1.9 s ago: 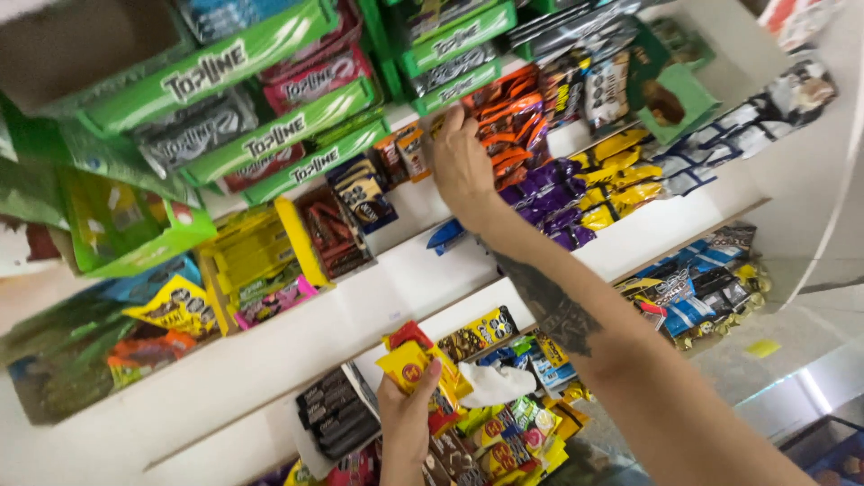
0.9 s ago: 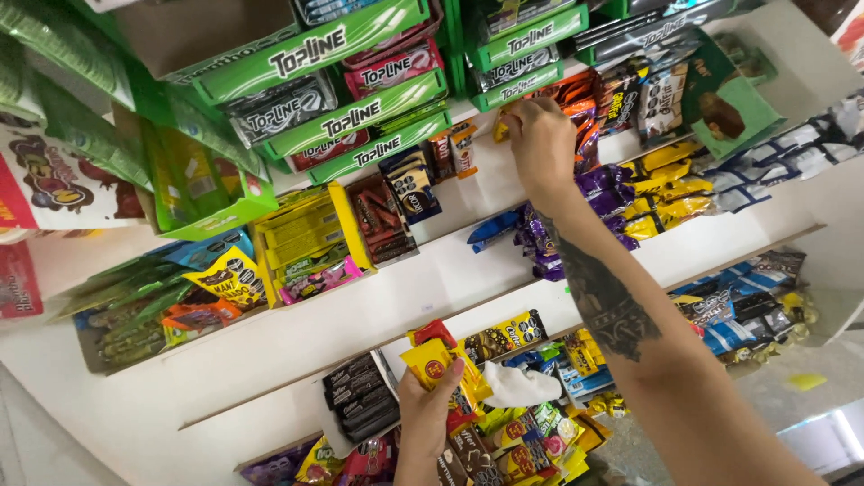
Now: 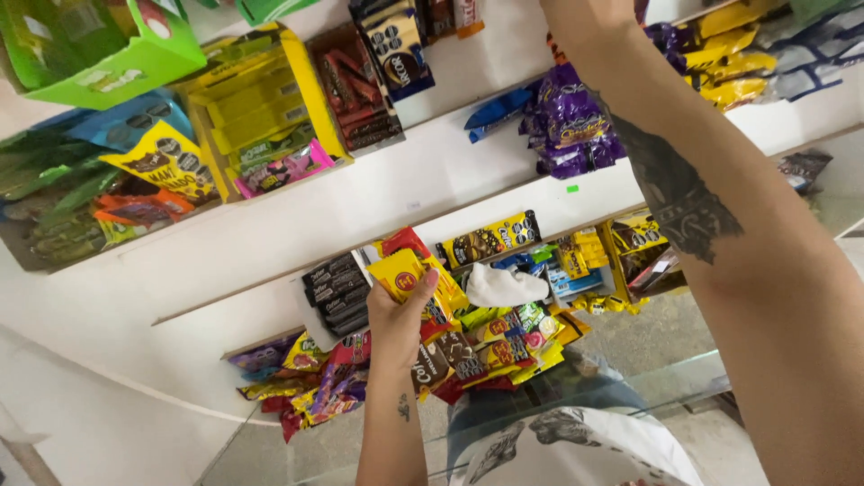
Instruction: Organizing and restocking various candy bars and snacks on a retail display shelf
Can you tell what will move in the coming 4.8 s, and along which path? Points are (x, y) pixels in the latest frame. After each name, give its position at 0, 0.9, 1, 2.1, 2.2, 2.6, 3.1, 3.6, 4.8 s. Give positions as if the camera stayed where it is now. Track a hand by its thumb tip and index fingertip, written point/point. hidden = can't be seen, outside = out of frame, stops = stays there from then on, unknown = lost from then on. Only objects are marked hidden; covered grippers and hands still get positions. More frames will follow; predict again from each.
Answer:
bunch of yellow and red snack packets: (405, 271) (420, 291) (423, 300) (436, 335) stops
large stack of small yellow candy bars: (589, 251) (589, 251) (589, 251) hidden hidden (594, 252) (614, 285) (607, 68) outside
small stack of small yellow candy bars: (571, 258) (571, 258) (571, 258) hidden hidden (571, 249) (579, 275) (537, 298) (522, 55)
left hand: (431, 275)/(418, 264) (439, 289)/(429, 284) (441, 300)/(431, 295) (583, 252)/(559, 252) (581, 249)/(562, 253) (579, 248)/(550, 256) (600, 279)/(577, 271) (549, 307)/(531, 288) (559, 78)/(510, 35)

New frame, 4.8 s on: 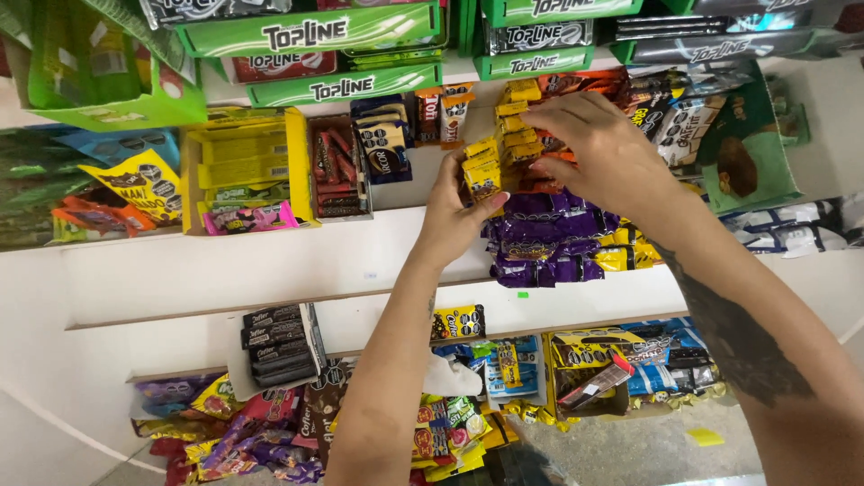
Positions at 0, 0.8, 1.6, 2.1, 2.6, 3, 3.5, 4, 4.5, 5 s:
small stack of small yellow candy bars: (482, 171) (446, 185) (494, 151) (471, 167) (478, 165) (491, 144) (485, 111) (483, 134) stops
left hand: (510, 197)/(480, 152) (466, 196)/(454, 159) (504, 153)/(497, 127) (480, 160)/(473, 144) (498, 155)/(478, 140) (497, 166)/(469, 122) (482, 144)/(471, 120) (466, 169)/(458, 158) (426, 437)/(421, 427) (451, 483)/(449, 470)
right hand: (539, 163)/(524, 118) (531, 160)/(527, 136) (592, 131)/(548, 98) (586, 155)/(551, 133) (536, 162)/(537, 143) (492, 165)/(488, 118) (496, 121)/(500, 89) (511, 110)/(513, 96) (548, 363)/(536, 356) (491, 357)/(509, 338)

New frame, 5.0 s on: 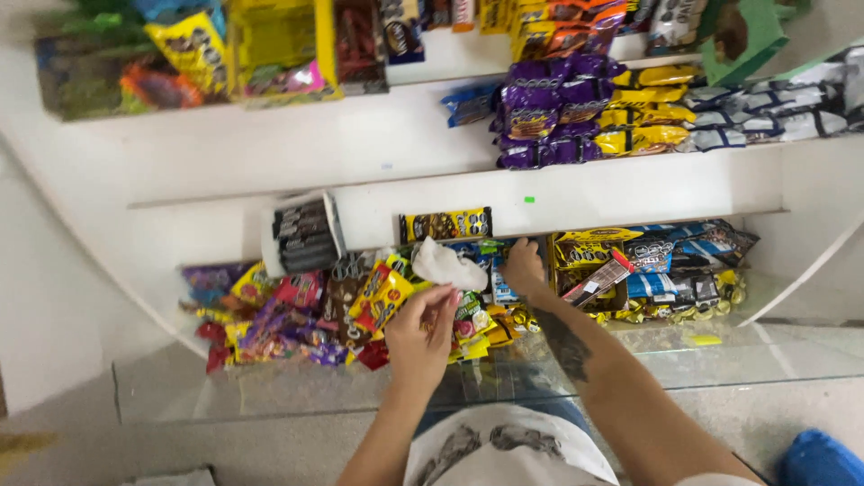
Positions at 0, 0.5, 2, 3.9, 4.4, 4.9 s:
single small yellow candy bar: (517, 242) (518, 224) hidden hidden hidden hidden
left hand: (458, 296)/(456, 286) (480, 274)/(482, 262) (433, 276)/(435, 261) unknown
right hand: (503, 267)/(521, 249) (517, 221)/(514, 197) (504, 145)/(499, 144) unknown

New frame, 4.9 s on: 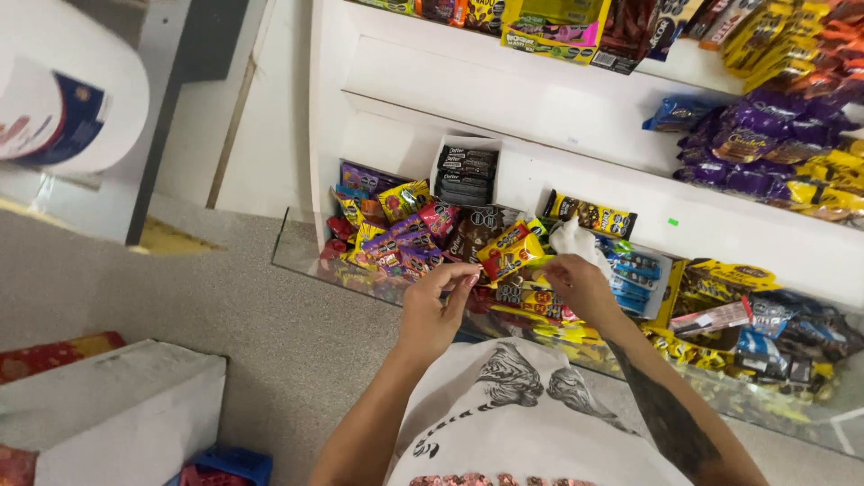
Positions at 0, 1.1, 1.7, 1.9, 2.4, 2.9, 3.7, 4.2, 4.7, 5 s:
bunch of yellow and red snack packets: (512, 251) (531, 261) (590, 262) (593, 262) (583, 247) (587, 246) (572, 276) (533, 275) (501, 249) (520, 283)
left hand: (472, 277)/(481, 267) (534, 240)/(525, 222) (611, 244)/(602, 221) (616, 244)/(605, 220) (602, 224)/(589, 203) (615, 228)/(605, 210) (612, 268)/(597, 247) (550, 275)/(549, 257) (514, 245)/(510, 227) (522, 275)/(525, 261)
right hand: (548, 278)/(546, 267) (534, 239)/(538, 236) (613, 252)/(613, 231) (629, 259)/(629, 243) (616, 241)/(621, 229) (631, 226)/(640, 196) (612, 240)/(605, 220) (574, 270)/(573, 250) (678, 255)/(676, 238) (592, 270)/(589, 260)

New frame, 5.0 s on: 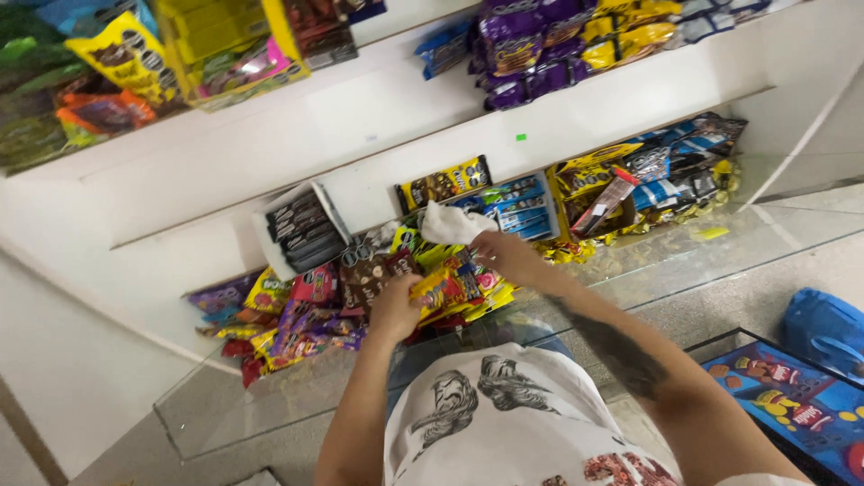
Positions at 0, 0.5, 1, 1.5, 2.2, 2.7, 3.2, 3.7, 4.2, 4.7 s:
white cleaning cloth: (455, 224) (455, 224) (450, 224) (448, 236) (404, 120) (179, 205) (132, 213) (209, 140) (223, 159) (223, 159)
bunch of orange and purple snack packets: (107, 112) (107, 112) (107, 112) (107, 112) (107, 112) (107, 112) (107, 112) (107, 112) (132, 102) (132, 95)
left hand: (425, 296)/(421, 277) (431, 300)/(426, 281) (437, 292)/(425, 273) (435, 252)/(437, 239) (281, 274)/(282, 265) (172, 328)/(196, 318) (148, 325)/(170, 316) (147, 304)/(175, 288) (153, 321)/(173, 309) (128, 322)/(157, 307)
right hand: (479, 256)/(471, 244) (471, 274)/(460, 256) (474, 243)/(474, 225) (446, 256)/(459, 223) (398, 142)/(396, 114) (172, 200)/(155, 175) (135, 213)/(104, 200) (193, 185)/(175, 172) (142, 93)/(120, 74) (154, 110)/(109, 65)

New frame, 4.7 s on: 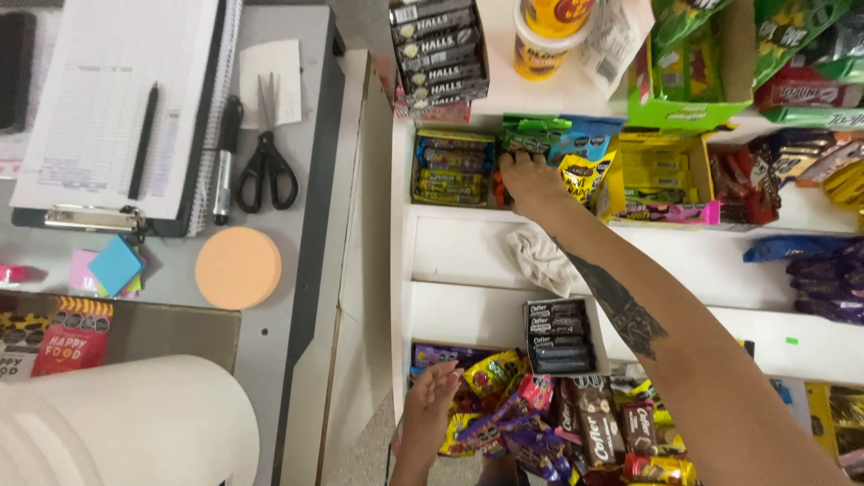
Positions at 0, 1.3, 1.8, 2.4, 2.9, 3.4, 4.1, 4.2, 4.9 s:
bunch of orange and purple snack packets: (504, 186) (630, 416) outside outside outside outside outside outside outside
left hand: (456, 370)/(457, 362) (674, 473)/(641, 375) outside outside outside outside outside outside outside
right hand: (517, 203)/(510, 164) (642, 412)/(626, 374) outside outside outside outside outside outside outside

